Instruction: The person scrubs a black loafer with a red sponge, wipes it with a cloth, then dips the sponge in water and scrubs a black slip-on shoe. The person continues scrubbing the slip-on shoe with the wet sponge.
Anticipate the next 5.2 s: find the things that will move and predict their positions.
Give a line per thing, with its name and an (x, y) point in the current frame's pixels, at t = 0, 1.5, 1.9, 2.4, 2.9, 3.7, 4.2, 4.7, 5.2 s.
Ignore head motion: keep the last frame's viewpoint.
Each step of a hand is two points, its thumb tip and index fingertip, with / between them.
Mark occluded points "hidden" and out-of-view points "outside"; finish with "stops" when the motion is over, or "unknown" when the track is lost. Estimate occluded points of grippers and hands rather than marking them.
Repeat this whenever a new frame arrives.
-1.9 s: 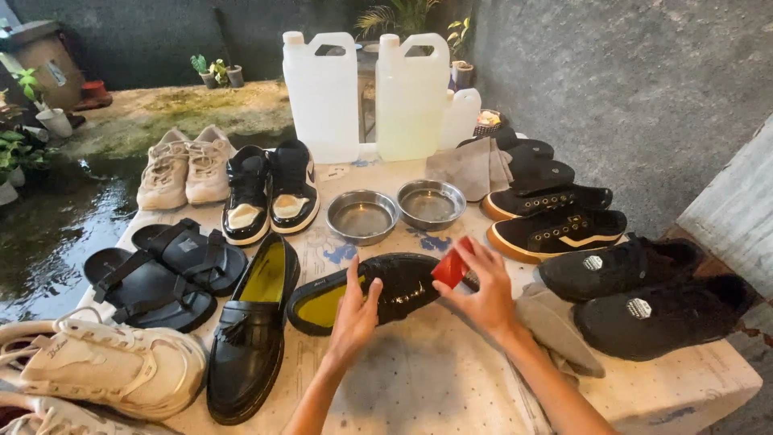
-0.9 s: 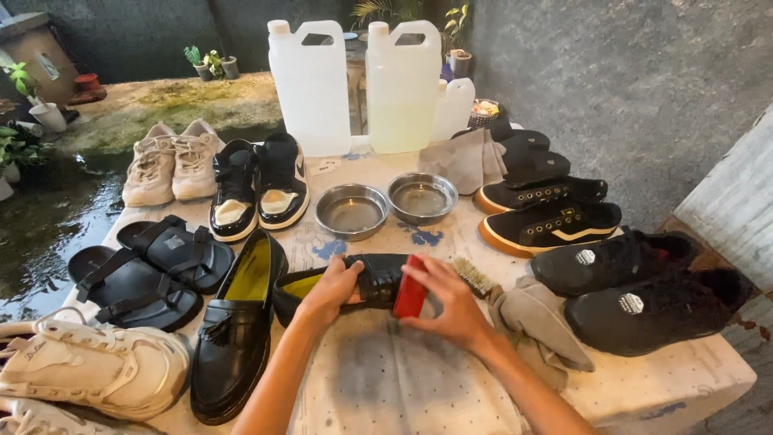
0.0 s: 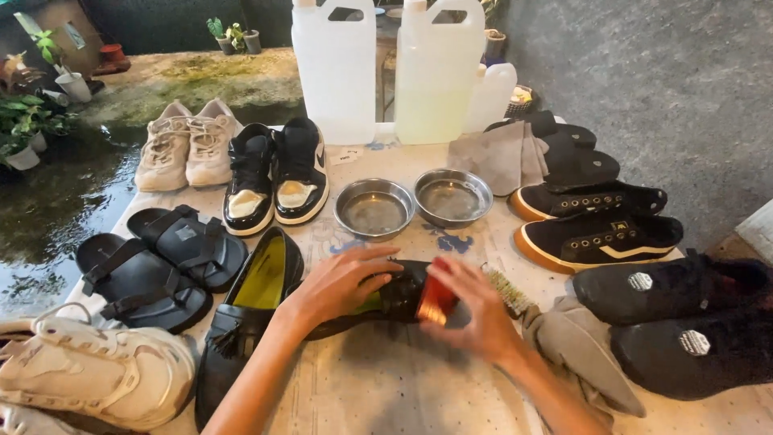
black loafer with yellow insole: (374, 296) (376, 294) (375, 293) (373, 297) (364, 303) (354, 302) (359, 302) stops
red scrubbing sponge: (436, 294) (451, 281) (452, 281) (442, 271) (410, 297) (393, 300) (389, 303) (419, 287) (411, 303)
left hand: (388, 278)/(400, 269) (376, 324)/(397, 268) (376, 326)/(398, 268) (376, 330)/(403, 269) (377, 338)/(400, 269) (374, 338)/(390, 270) (372, 334)/(392, 268) (377, 342)/(392, 263) (382, 331)/(395, 264)
right hand: (419, 327)/(428, 265) (432, 309)/(447, 259) (436, 315)/(438, 258) (432, 308)/(432, 249) (404, 336)/(395, 269) (376, 334)/(386, 272) (370, 328)/(389, 271) (393, 305)/(430, 260) (391, 338)/(405, 276)

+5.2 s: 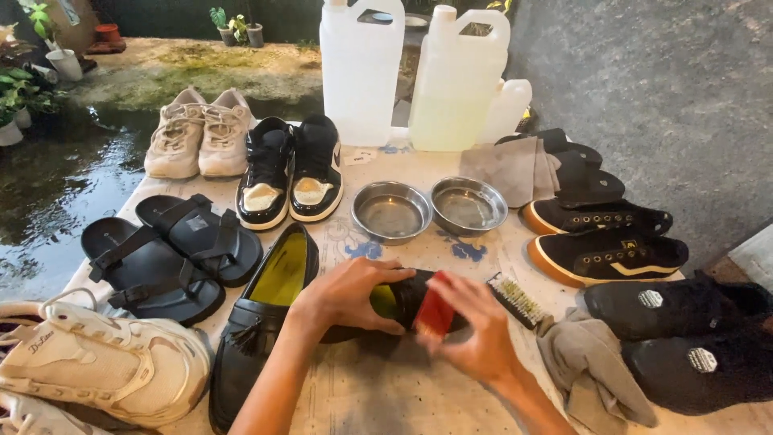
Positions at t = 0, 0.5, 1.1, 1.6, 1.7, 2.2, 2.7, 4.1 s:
black loafer with yellow insole: (384, 303) (384, 303) (389, 302) (388, 302) (389, 303) (391, 308) (392, 306) (390, 333)
red scrubbing sponge: (435, 308) (435, 305) (454, 293) (430, 304) (459, 286) (443, 313) (478, 290) (488, 314)
left hand: (403, 334)/(415, 268) (404, 323)/(413, 267) (407, 322)/(415, 271) (404, 323)/(413, 270) (407, 325)/(411, 276) (403, 331)/(414, 284) (421, 304)/(416, 272) (413, 370)/(398, 299)
right hand: (415, 342)/(428, 280) (415, 327)/(431, 278) (430, 309)/(456, 268) (410, 332)/(424, 275) (435, 308)/(457, 265) (443, 351)/(422, 278) (469, 327)/(473, 262) (481, 351)/(478, 276)

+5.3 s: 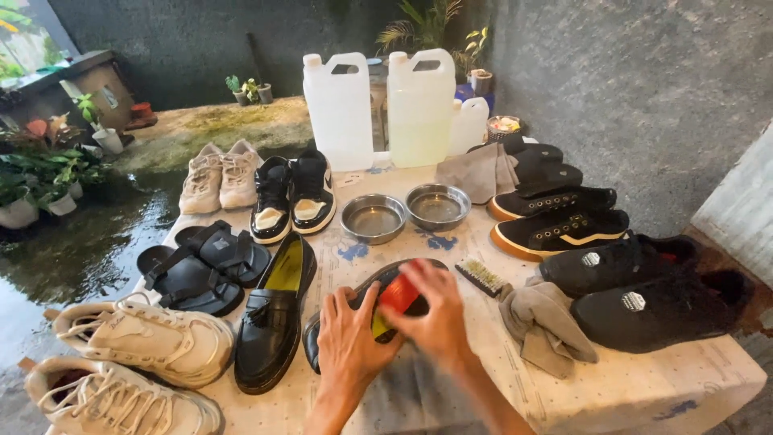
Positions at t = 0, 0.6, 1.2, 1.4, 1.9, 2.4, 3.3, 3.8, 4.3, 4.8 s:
red scrubbing sponge: (401, 290) (419, 295) (406, 304) (435, 285) (410, 309) (443, 294) (414, 316) (433, 299) (425, 297) (442, 285)
left hand: (404, 332)/(374, 285) (404, 332)/(374, 281) (400, 336)/(375, 278) (395, 343)/(373, 283) (392, 337)/(374, 282) (383, 316)/(374, 281) (391, 289)/(376, 277) stops
right hand: (380, 309)/(402, 264) (400, 306)/(424, 271) (387, 316)/(409, 280) (407, 291)/(436, 270) (387, 323)/(415, 289) (416, 299)/(443, 284) (377, 334)/(418, 302) (397, 308)/(448, 277) (403, 327)/(423, 271) (428, 317)/(437, 258)

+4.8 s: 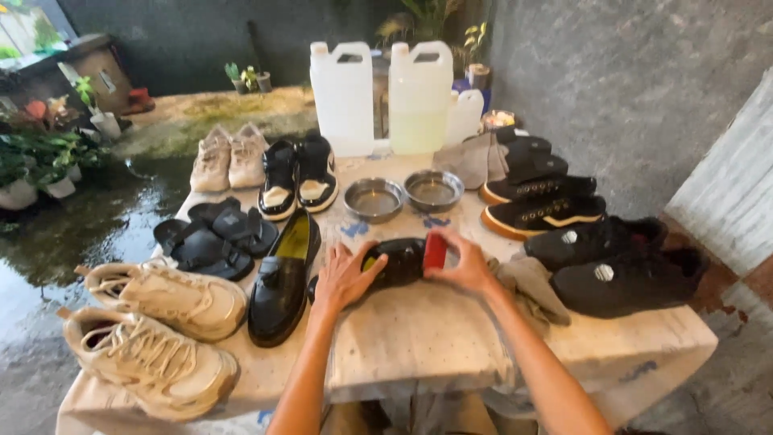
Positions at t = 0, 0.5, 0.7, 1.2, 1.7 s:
black loafer with yellow insole: (372, 267) (375, 271) (375, 271) (377, 273) (389, 278)
red scrubbing sponge: (434, 253) (442, 246) (419, 266) (420, 245) (439, 268)
left hand: (389, 256)/(377, 248) (397, 272)/(380, 249) (398, 282)/(380, 253) (398, 291)/(379, 254) (402, 275)/(396, 241)
right hand: (420, 280)/(430, 229) (430, 265)/(438, 229) (404, 292)/(407, 247) (418, 277)/(402, 219) (435, 288)/(419, 249)

